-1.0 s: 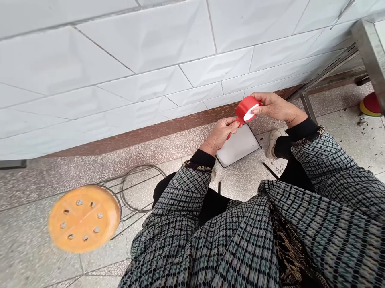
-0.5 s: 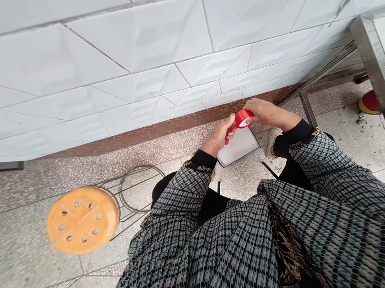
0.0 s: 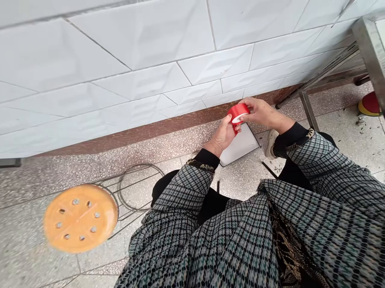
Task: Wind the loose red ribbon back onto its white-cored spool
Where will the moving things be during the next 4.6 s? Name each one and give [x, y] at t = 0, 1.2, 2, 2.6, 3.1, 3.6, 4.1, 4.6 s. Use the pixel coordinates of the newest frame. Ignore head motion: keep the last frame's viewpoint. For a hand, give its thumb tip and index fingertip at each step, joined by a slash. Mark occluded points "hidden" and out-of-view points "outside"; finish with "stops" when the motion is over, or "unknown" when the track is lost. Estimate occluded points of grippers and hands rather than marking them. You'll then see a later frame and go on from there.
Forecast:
red ribbon on white-cored spool: [239, 114] [254, 96] [267, 73] [261, 77] [264, 91] [258, 103] [252, 113] [249, 120]
left hand: [233, 106]/[237, 116] [237, 122]/[239, 119] [238, 130]/[240, 124] [252, 102]/[257, 101] [257, 111]/[245, 120] [251, 115]/[243, 125] [249, 112]/[235, 123] [255, 112]/[243, 123]
right hand: [237, 120]/[236, 112] [250, 104]/[250, 96] [259, 81]/[267, 75] [258, 86]/[254, 78] [260, 100]/[257, 92] [254, 109]/[255, 101] [257, 112]/[254, 110] [253, 111]/[248, 113]

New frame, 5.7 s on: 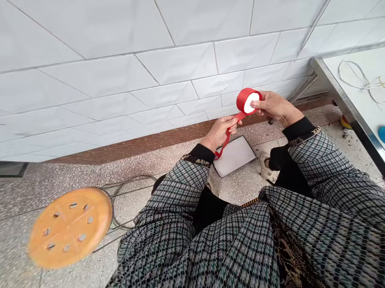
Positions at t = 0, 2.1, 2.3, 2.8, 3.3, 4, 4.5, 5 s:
red ribbon on white-cored spool: [249, 102] [241, 104] [247, 100] [246, 116] [245, 128] [237, 107] [249, 102] [247, 122]
left hand: [243, 116]/[240, 125] [235, 107]/[239, 118] [240, 120]/[237, 125] [241, 123]/[236, 126] [244, 118]/[240, 130] [231, 103]/[239, 116] [242, 118]/[234, 127] [243, 117]/[231, 129]
right hand: [244, 104]/[248, 103] [233, 105]/[236, 109] [240, 100]/[244, 104] [246, 121]/[246, 117] [248, 128]/[246, 127] [233, 109]/[236, 108] [246, 106]/[250, 106] [250, 123]/[248, 120]

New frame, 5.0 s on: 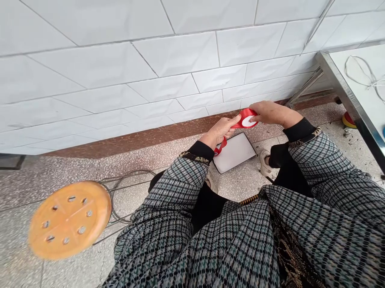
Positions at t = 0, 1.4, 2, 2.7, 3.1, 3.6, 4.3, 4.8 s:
red ribbon on white-cored spool: [248, 118] [231, 121] [235, 98] [240, 113] [240, 121] [238, 124] [233, 99] [240, 105]
left hand: [244, 113]/[232, 125] [229, 110]/[227, 125] [230, 102]/[231, 118] [234, 118]/[226, 123] [235, 113]/[228, 125] [239, 115]/[232, 126] [230, 102]/[232, 114] [235, 115]/[234, 122]
right hand: [251, 120]/[249, 117] [230, 122]/[231, 120] [232, 103]/[236, 102] [243, 116]/[243, 113] [244, 120]/[243, 118] [242, 121]/[241, 118] [230, 99]/[235, 101] [238, 105]/[239, 105]

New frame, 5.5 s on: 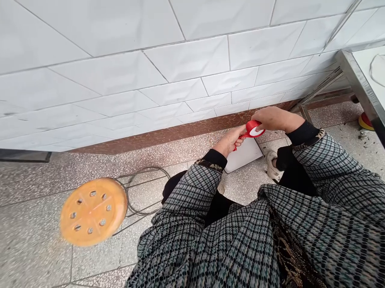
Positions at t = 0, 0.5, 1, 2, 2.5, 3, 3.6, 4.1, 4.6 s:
red ribbon on white-cored spool: [254, 129] [251, 129] [251, 118] [257, 104] [257, 110] [256, 125] [249, 120] [245, 112] [256, 111]
left hand: [249, 125]/[242, 134] [251, 121]/[245, 132] [244, 116]/[239, 123] [248, 124]/[243, 126] [248, 126]/[242, 127] [250, 116]/[249, 130] [246, 110]/[243, 124] [241, 105]/[247, 119] [248, 123]/[245, 127]
right hand: [257, 128]/[256, 126] [252, 127]/[252, 127] [246, 121]/[244, 117] [248, 103]/[253, 101] [247, 111]/[252, 108] [254, 128]/[250, 126] [248, 123]/[247, 117] [240, 115]/[241, 109] [254, 114]/[255, 108]

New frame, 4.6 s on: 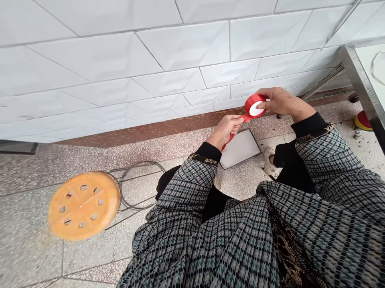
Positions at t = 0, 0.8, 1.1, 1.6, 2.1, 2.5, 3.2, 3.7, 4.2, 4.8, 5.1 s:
red ribbon on white-cored spool: [256, 106] [251, 121] [250, 123] [247, 117] [240, 104] [250, 96] [250, 108] [249, 122] [242, 110] [248, 97] [250, 101]
left hand: [246, 119]/[243, 122] [248, 110]/[240, 125] [255, 115]/[239, 127] [247, 107]/[243, 121] [230, 96]/[242, 108] [245, 107]/[243, 115] [246, 118]/[239, 121] [249, 108]/[243, 123] [233, 98]/[246, 110] [239, 103]/[241, 113] [247, 113]/[242, 117]
right hand: [253, 109]/[254, 103] [252, 120]/[248, 118] [253, 117]/[250, 118] [249, 117]/[243, 112] [239, 108]/[237, 105] [244, 98]/[243, 98] [249, 110]/[249, 107] [252, 119]/[249, 118] [241, 112]/[241, 108] [244, 100]/[244, 98] [249, 105]/[252, 101]

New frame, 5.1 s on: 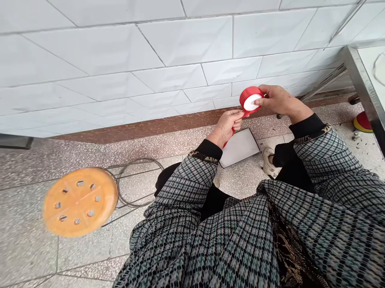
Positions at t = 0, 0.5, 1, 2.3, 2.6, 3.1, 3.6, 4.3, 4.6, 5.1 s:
red ribbon on white-cored spool: [251, 100] [251, 111] [249, 117] [249, 117] [247, 110] [244, 107] [248, 100] [246, 100] [253, 93] [266, 81]
left hand: [248, 112]/[242, 116] [244, 123]/[242, 121] [243, 127]/[237, 125] [253, 109]/[240, 119] [247, 98]/[243, 112] [243, 97]/[246, 108] [249, 100]/[245, 102] [242, 102]/[238, 100] [244, 105]/[247, 111] [250, 118]/[253, 111]
right hand: [250, 103]/[254, 100] [254, 111]/[255, 110] [250, 115]/[250, 114] [244, 116]/[246, 114] [244, 111]/[243, 106] [243, 111]/[240, 104] [240, 104]/[242, 101] [241, 102]/[242, 100] [250, 94]/[249, 92] [264, 85]/[264, 79]

